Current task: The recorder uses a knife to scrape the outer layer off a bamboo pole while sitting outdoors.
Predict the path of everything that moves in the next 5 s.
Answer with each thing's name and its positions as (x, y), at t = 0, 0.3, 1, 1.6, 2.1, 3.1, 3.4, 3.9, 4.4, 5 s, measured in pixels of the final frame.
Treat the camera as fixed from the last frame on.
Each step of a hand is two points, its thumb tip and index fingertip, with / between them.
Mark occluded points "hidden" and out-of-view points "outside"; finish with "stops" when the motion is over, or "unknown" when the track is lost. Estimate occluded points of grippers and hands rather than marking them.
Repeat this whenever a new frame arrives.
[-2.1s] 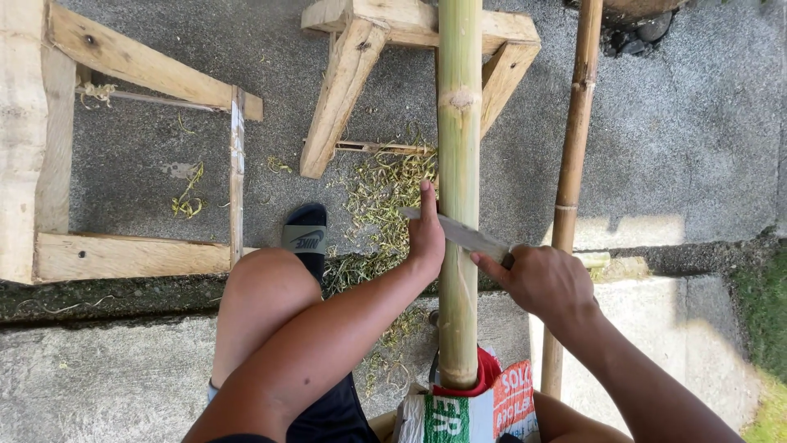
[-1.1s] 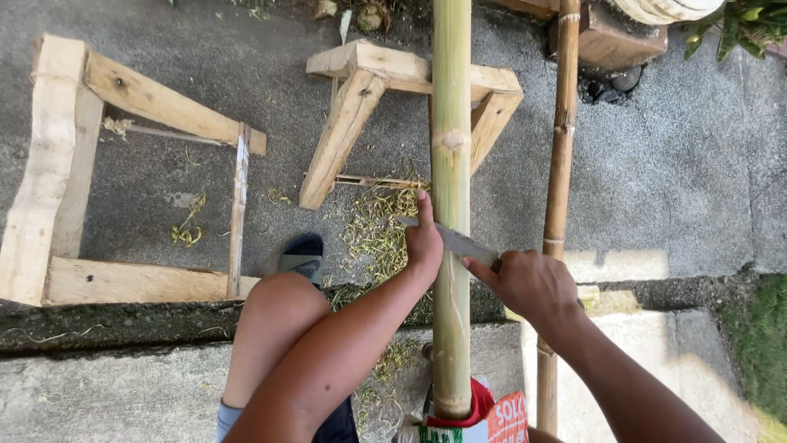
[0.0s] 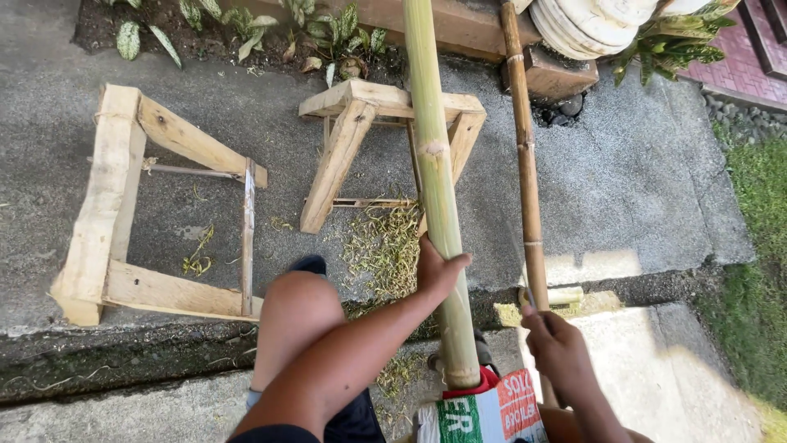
long knife with dark handle: (525, 289) (581, 251) (485, 251) (482, 270) (477, 245) (470, 195) (469, 188) (464, 180) (461, 182) (461, 175)
left hand: (462, 247)/(442, 237) (470, 258)/(442, 235) (457, 266)/(440, 291) (427, 212)/(420, 206) (425, 196)/(419, 185) (416, 151)/(413, 145) (423, 134)/(417, 123) (416, 131)/(411, 118) stops
right hand: (526, 311)/(523, 335) (587, 292)/(601, 310) (478, 264)/(511, 276) (468, 281)/(508, 296) (462, 259)/(511, 273) (458, 209)/(506, 226) (454, 195)/(507, 208) (450, 193)/(502, 204) stops

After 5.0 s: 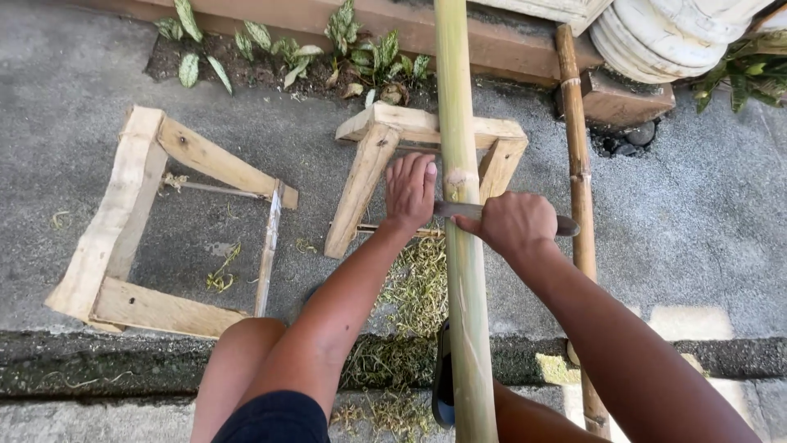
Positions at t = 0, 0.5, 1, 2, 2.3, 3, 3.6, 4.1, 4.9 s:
long knife with dark handle: (475, 212) (467, 205) (465, 215) (510, 238) (548, 278) (483, 310) (496, 232) (477, 320) (494, 250)
green bamboo pole: (462, 207) (462, 207) (462, 207) (462, 207) (449, 227) (469, 229) stops
left hand: (430, 168)/(429, 161) (425, 156)/(420, 152) (425, 160)/(418, 154) (398, 122)/(386, 115) (476, 246)/(420, 214) (494, 389)/(464, 355) (495, 388)/(461, 351) (491, 391)/(468, 360) (492, 386)/(464, 353)
right hand: (457, 229)/(512, 242) (452, 216)/(505, 232) (450, 219)/(498, 238) (514, 239)/(517, 281) (547, 290)/(532, 324) (481, 324)/(515, 323) (485, 260)/(510, 274) (471, 344)/(506, 337) (487, 262)/(515, 280)

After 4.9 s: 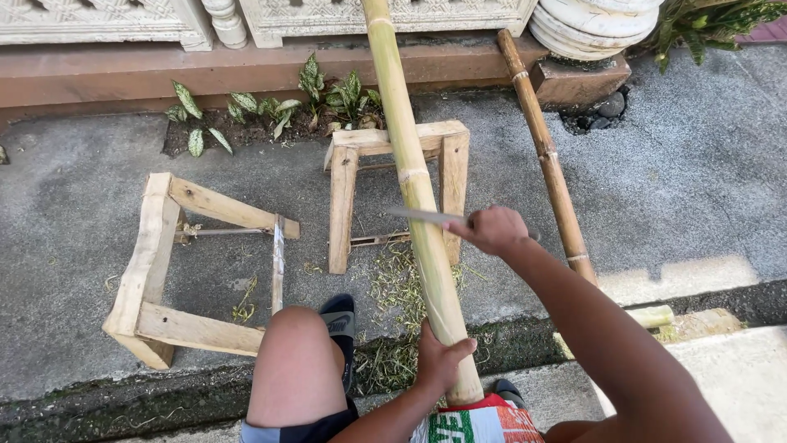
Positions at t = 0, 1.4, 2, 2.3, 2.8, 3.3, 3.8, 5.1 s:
long knife with dark handle: (453, 220) (432, 193) (452, 301) (450, 236) (464, 287) (460, 308) (452, 227) (447, 192)
right hand: (446, 231)/(479, 245) (424, 205)/(466, 195) (448, 309)/(487, 304) (446, 259)/(489, 261) (465, 305)/(501, 284) (462, 308)/(490, 286) (447, 257)/(483, 251) (442, 221)/(478, 218)

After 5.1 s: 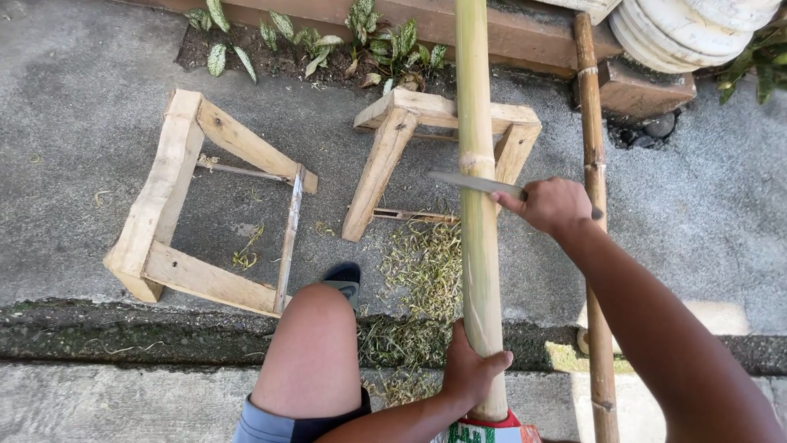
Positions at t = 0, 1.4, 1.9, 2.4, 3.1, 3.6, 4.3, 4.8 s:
long knife with dark handle: (504, 190) (502, 253) (507, 224) (499, 221) (496, 217) (518, 233) (652, 307) (651, 305)
green bamboo pole: (478, 197) (476, 199) (480, 197) (478, 199) (477, 197) (476, 198) (466, 182) (457, 177)
left hand: (509, 355)/(482, 325) (506, 356)/(481, 327) (509, 358)/(482, 328) (510, 358)/(484, 330) (508, 356)/(482, 327) (506, 332)/(484, 319) (479, 289)/(471, 250) (471, 208)/(431, 180)
right hand: (493, 222)/(528, 225) (500, 264)/(534, 277) (503, 256)/(534, 252) (496, 237)/(532, 242) (500, 228)/(533, 224) (525, 246)/(537, 280) (623, 310)/(615, 337) (616, 317)/(614, 343)

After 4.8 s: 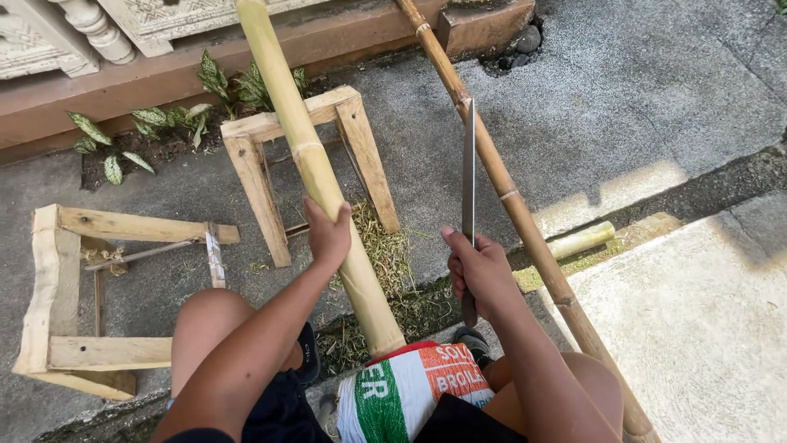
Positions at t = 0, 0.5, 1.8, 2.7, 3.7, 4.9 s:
long knife with dark handle: (469, 209) (456, 204) (448, 209) (440, 218) (367, 183) (357, 189)
green bamboo pole: (320, 178) (314, 175) (316, 186) (320, 188) (347, 194) (351, 197)
left hand: (342, 198)/(302, 191) (359, 230)/(319, 204) (311, 206)/(303, 199) (311, 201)/(336, 204) (391, 262)/(388, 264) (391, 261)/(388, 262)
right hand: (445, 232)/(458, 255) (435, 231)/(445, 251) (430, 236)/(444, 256) (428, 240)/(440, 264) (360, 201)/(401, 182) (348, 206)/(390, 191)

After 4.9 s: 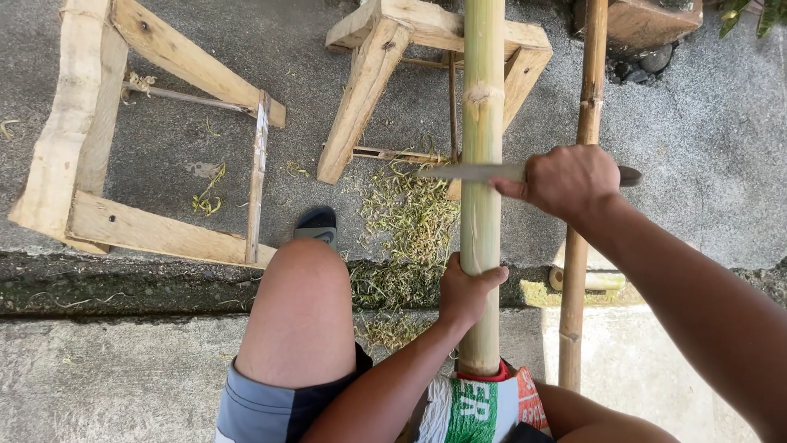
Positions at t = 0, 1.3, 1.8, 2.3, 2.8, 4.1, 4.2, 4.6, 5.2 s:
long knife with dark handle: (516, 174) (510, 182) (507, 179) (503, 197) (507, 184) (521, 151) (536, 138) (584, 162) (669, 283)
green bamboo pole: (482, 166) (484, 163) (484, 163) (483, 163) (483, 164) (484, 162) (486, 166) (484, 153) (469, 133)
left hand: (504, 268)/(483, 258) (505, 268)/(484, 259) (506, 268)/(485, 259) (505, 268)/(485, 258) (506, 268)/(485, 259) (507, 270)/(486, 261) (508, 271)/(488, 263) (505, 266)/(457, 221) (485, 186)/(474, 122)
right hand: (498, 189)/(554, 198) (492, 196)/(550, 203) (488, 200)/(549, 202) (493, 206)/(551, 204) (489, 197)/(551, 198) (505, 173)/(562, 182) (515, 162)/(567, 175) (592, 183)/(596, 234) (674, 295)/(628, 327)

